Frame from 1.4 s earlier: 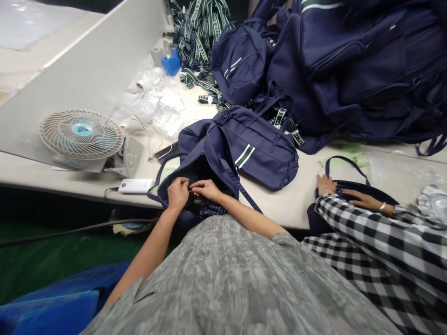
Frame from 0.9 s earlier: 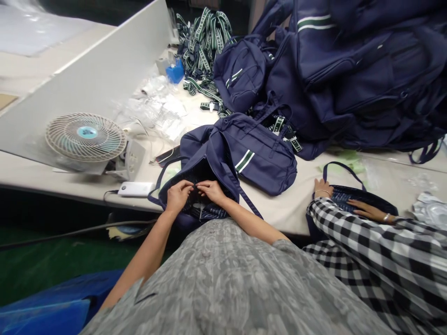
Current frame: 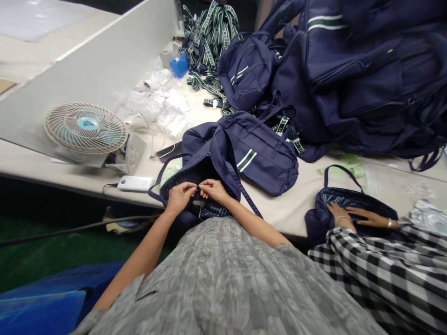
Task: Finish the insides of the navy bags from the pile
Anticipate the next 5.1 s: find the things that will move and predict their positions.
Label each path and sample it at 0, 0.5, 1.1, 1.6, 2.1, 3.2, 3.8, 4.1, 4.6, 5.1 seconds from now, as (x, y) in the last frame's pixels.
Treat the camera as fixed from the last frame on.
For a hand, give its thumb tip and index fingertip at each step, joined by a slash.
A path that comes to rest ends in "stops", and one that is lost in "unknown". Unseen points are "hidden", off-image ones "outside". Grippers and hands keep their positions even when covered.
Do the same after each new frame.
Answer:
left hand: (196, 188)/(197, 187) (197, 188)/(198, 188) (197, 190)/(198, 189) (196, 191)/(198, 187) (196, 191)/(197, 189) (197, 192)/(200, 187) (196, 196)/(200, 195) (198, 193)/(201, 192) (195, 193)/(196, 193) (185, 194)/(188, 193)
right hand: (198, 186)/(200, 188) (197, 186)/(200, 189) (197, 188)/(199, 191) (199, 191)/(200, 195) (198, 191)/(199, 194) (201, 192)/(201, 195) (201, 196)/(201, 200) (201, 192)/(203, 193) (206, 191)/(204, 189) (195, 201)/(197, 186)

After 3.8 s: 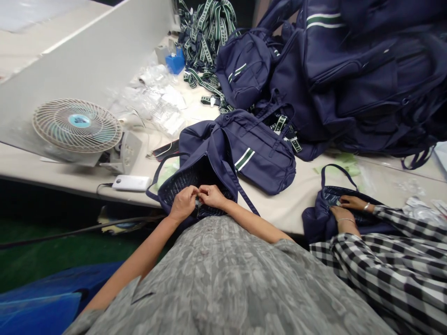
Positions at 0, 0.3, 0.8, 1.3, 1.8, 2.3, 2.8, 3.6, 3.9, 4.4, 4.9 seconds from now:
navy bag with patterned lining: (198, 168) (198, 169) (199, 169) (199, 170) (200, 173) (201, 174) (203, 172) (207, 175) (210, 173) (211, 169) (208, 172)
green and white lettered strap: (198, 202) (197, 200) (198, 201) (196, 206) (197, 206) (201, 201) (205, 196) (200, 204) hidden hidden hidden
left hand: (194, 195)/(198, 194) (196, 192)/(199, 191) (192, 193)/(194, 192) (183, 194)/(186, 192) (172, 189)/(165, 186) (170, 188)/(168, 188) (175, 190)/(175, 190) (182, 191)/(181, 191) (191, 191)/(187, 197) (209, 184)/(196, 174) (200, 182)/(198, 177)
right hand: (199, 195)/(199, 199) (199, 191)/(201, 192) (204, 190)/(201, 188) (193, 200)/(195, 185) (198, 198)/(200, 196) unknown

